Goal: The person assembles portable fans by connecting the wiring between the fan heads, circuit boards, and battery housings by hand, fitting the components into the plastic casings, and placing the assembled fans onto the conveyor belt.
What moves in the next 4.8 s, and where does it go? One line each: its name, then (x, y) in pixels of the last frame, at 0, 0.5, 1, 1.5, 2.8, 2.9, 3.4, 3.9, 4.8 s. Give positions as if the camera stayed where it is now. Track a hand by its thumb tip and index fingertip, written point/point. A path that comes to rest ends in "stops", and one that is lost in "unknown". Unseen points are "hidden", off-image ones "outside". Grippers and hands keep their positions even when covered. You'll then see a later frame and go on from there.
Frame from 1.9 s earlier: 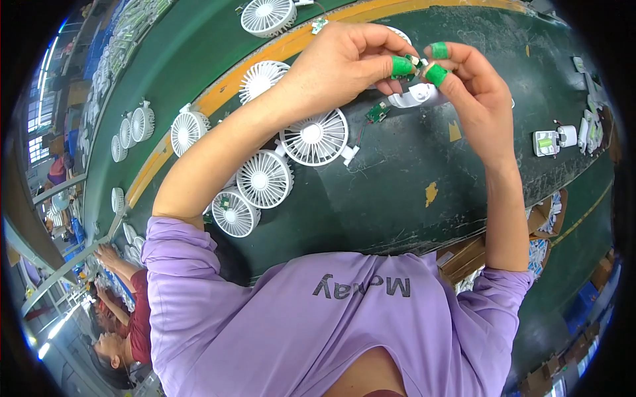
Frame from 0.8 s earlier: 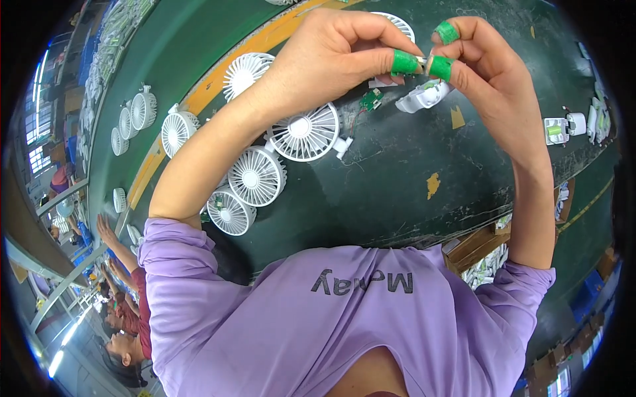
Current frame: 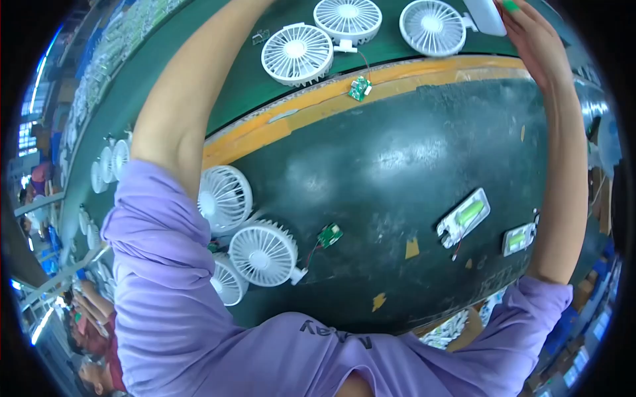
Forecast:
white battery housing: (485, 15) (576, 84) (576, 84) (576, 84) (576, 84) (576, 84) (576, 84) (576, 84) hidden
white fan head: (297, 54) (352, 59) (250, 171) (246, 207) stops
white fan head: (348, 18) (346, 29) (203, 153) hidden (161, 234) stops
white fan head: hidden (289, 74) (162, 181) hidden hidden hidden (143, 224) stops
white fan head: hidden hidden hidden (146, 172) (209, 129) (229, 138) (293, 254) (311, 315) (290, 376)
white battery housing: (463, 216) (463, 216) (463, 216) (460, 203) (443, 172) (451, 190) (454, 195) (390, 273) (363, 350)
left hand: outside (363, 18)/(366, 18) (205, 165)/(234, 122) (198, 197)/(195, 188) (185, 88)/(186, 70) (186, 83)/(194, 61) (282, 165)/(295, 128) (340, 255)/(359, 228) (328, 330)/(340, 321)
right hand: (513, 9)/(505, 2) (371, 68)/(373, 40) (465, 244)/(462, 230) (452, 215)/(453, 206) (441, 180)/(438, 169) (436, 190)/(434, 179) (423, 191)/(425, 184) (432, 254)/(426, 229) (389, 319)/(395, 313)

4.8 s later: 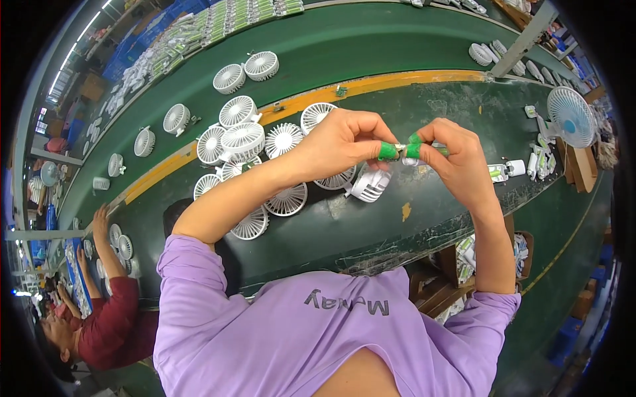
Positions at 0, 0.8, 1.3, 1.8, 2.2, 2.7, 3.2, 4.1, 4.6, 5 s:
white fan head: (371, 184) (364, 161) (371, 160) (373, 163) (376, 164) (381, 167) (412, 95) (465, 56) stops
white battery housing: (413, 159) (412, 163) (414, 170) (418, 145) (422, 150) (415, 154) (437, 98) (433, 75) stops
white fan head: (261, 66) (261, 66) (261, 66) (261, 66) (261, 66) (261, 66) (261, 66) (328, 66) (400, 109) (392, 130)
white battery housing: (515, 168) (515, 168) (515, 168) (515, 168) (515, 168) (515, 168) (515, 168) (472, 139) (423, 114) (413, 128)
left hand: (390, 148)/(395, 150) (378, 152)/(386, 148) (387, 155)/(390, 152) (385, 160)/(393, 156) (381, 165)/(397, 157) (393, 168)/(402, 164) (367, 65)/(367, 49) (354, 83)/(352, 74) (383, 103)/(386, 86) (396, 110)/(400, 104)
right hand: (421, 151)/(422, 142) (415, 153)/(420, 145) (413, 157)/(420, 149) (420, 169)/(424, 154) (424, 174)/(427, 161) (420, 170)/(427, 158) (429, 61)/(426, 64) (501, 160)/(504, 159) (428, 113)/(423, 107) (416, 114)/(412, 110)

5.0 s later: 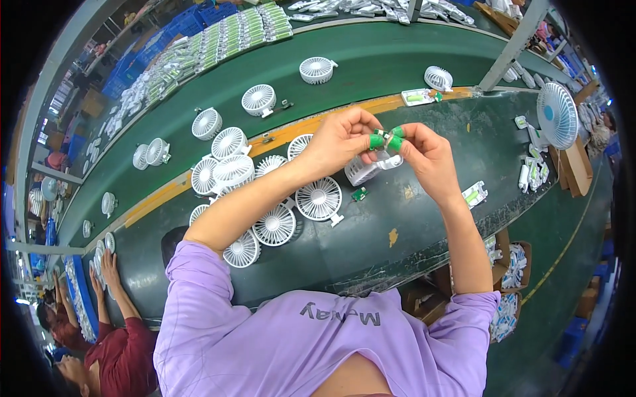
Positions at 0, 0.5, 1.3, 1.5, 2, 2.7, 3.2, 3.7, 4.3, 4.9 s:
white fan head: (362, 170) (369, 180) (380, 160) (405, 105) (445, 71) stops
white battery housing: (390, 160) (395, 165) (408, 136) (425, 73) (439, 85) stops
white fan head: (316, 69) (316, 69) (316, 69) (356, 59) (328, 82) (378, 135) (361, 195) (374, 202) (382, 174) (431, 70)
white battery housing: (475, 194) (475, 194) (475, 194) (475, 194) (472, 196) (420, 161) (405, 185) (406, 193) (419, 141) (411, 61)
white fan head: (258, 99) (258, 99) (258, 99) (258, 99) (258, 99) (258, 99) (258, 99) (258, 99) (258, 99) (329, 75)
white fan head: (207, 124) (207, 124) (207, 124) (207, 124) (207, 124) (207, 124) (207, 124) (207, 124) (207, 124) (279, 102)
left hand: (378, 139)/(383, 131) (380, 145)/(384, 145) (384, 131)/(387, 131) (364, 71)/(365, 52) (340, 84)/(344, 63) (376, 128)/(375, 118) (390, 160)/(392, 155) (390, 167)/(396, 168) (390, 116)/(392, 115) (309, 92)/(317, 70)
right hand: (397, 141)/(394, 137) (403, 151)/(405, 144) (406, 127)/(408, 128) (435, 70)/(430, 70) (486, 197)/(485, 210) (421, 149)/(415, 143) (413, 164)/(409, 160) (415, 174)/(415, 170) (414, 127)/(419, 133) (520, 148)/(529, 148)

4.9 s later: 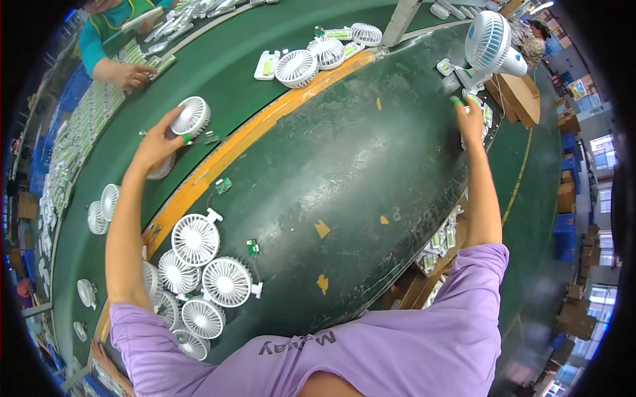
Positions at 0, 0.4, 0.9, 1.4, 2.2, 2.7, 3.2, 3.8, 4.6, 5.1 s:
white fan head: (190, 117) (174, 129) (174, 129) (204, 99) (237, 209) (252, 277) (257, 291) (283, 73) (303, 76) (303, 76)
white fan head: (161, 164) (167, 198) (166, 233) (169, 227) stops
white battery housing: hidden hidden (319, 185) (302, 193) (304, 207) (282, 253) (280, 269) (258, 115) (255, 102) (255, 102)
white battery housing: hidden (455, 110) (277, 206) (256, 231) (256, 231) (256, 231) (256, 231) (256, 231) (305, 226) (298, 193)
white battery housing: hidden (457, 139) (283, 218) (265, 234) stops
white fan head: (111, 201) (111, 201) (111, 201) (111, 201) (111, 201) (111, 201) (111, 201) (111, 201) (147, 153) hidden
left hand: (184, 139)/(185, 108) (189, 159)/(185, 126) (202, 197)/(210, 174) (222, 121)/(226, 115) (236, 174)/(237, 163) (252, 235)/(261, 223) (252, 248)/(263, 244) (195, 124)/(206, 110) (196, 144)/(199, 137) (216, 149)/(221, 137)
right hand: (457, 101)/(468, 96) (465, 122)/(473, 114) (342, 177)/(335, 154) (342, 169)/(340, 158) (306, 179)/(300, 162) (290, 225)/(286, 213) (284, 234)/(287, 228) (308, 98)/(301, 88) (323, 195)/(317, 178) (313, 163)/(308, 158)

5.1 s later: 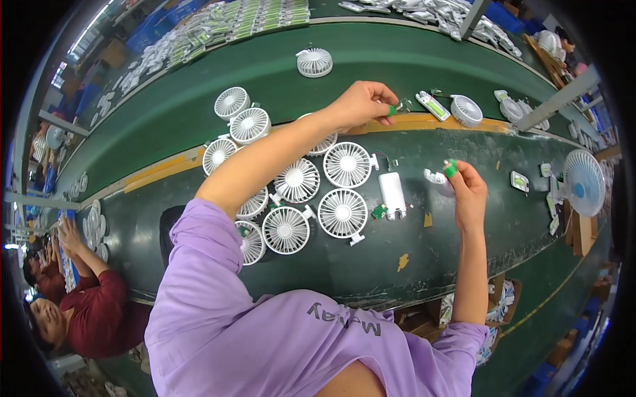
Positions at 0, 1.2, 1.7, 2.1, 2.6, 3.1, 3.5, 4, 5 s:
white battery housing: (437, 180) (432, 207) (433, 208) (424, 196) (453, 101) (480, 80) stops
white battery housing: (393, 195) (393, 195) (393, 195) (393, 195) (393, 195) (385, 194) (445, 187) (442, 187) (457, 249)
white fan head: hidden (431, 279) (423, 262) (409, 220) (430, 100) (515, 79) stops
white fan head: (314, 63) (314, 63) (314, 63) (314, 63) (369, 57) (358, 73) (330, 81) (315, 92) (429, 245)
left hand: (388, 112)/(394, 107) (428, 195)/(450, 179) (425, 198)/(433, 195) (421, 178)/(427, 179) (396, 74)/(394, 50) (385, 77)/(378, 64) (366, 95)/(370, 83) (356, 98)/(361, 92) (441, 206)/(444, 200)
right hand: (450, 168)/(446, 163) (456, 202)/(454, 195) (452, 203)/(453, 201) (442, 182)/(444, 180) (469, 83)/(463, 85) (390, 215)/(394, 187) (436, 208)/(434, 193) (444, 216)/(445, 207) (463, 220)/(460, 215)

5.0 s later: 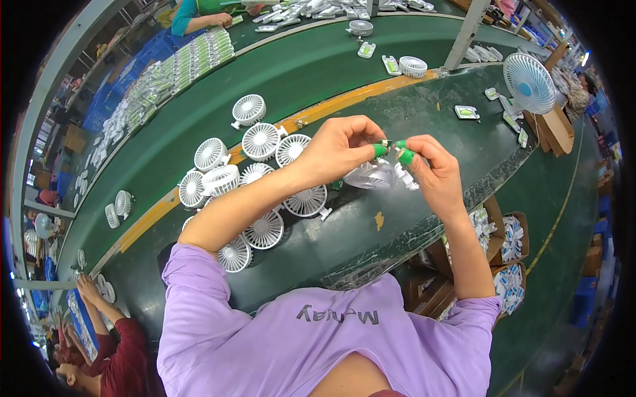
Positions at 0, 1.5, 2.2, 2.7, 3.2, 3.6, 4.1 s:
white battery housing: (405, 176) (400, 140) (382, 72) stops
white fan head: (370, 177) (368, 164) (362, 66) stops
white fan head: (248, 108) (248, 108) (248, 108) (303, 89) (376, 144) (396, 184) (377, 203)
white battery housing: (466, 112) (466, 112) (466, 112) (476, 119) (448, 145) (411, 170) (399, 189)
left hand: (379, 150)/(381, 144) (370, 131)/(376, 131) (275, 118)/(289, 108) (287, 108)/(291, 106) (350, 114)/(350, 99) (386, 146)/(386, 135) (379, 165)/(385, 159)
right hand: (406, 154)/(403, 151) (386, 131)/(397, 139) (481, 125)/(487, 123) (486, 135)/(489, 131) (463, 138)/(461, 131) (424, 158)/(415, 145) (407, 166)/(409, 143)

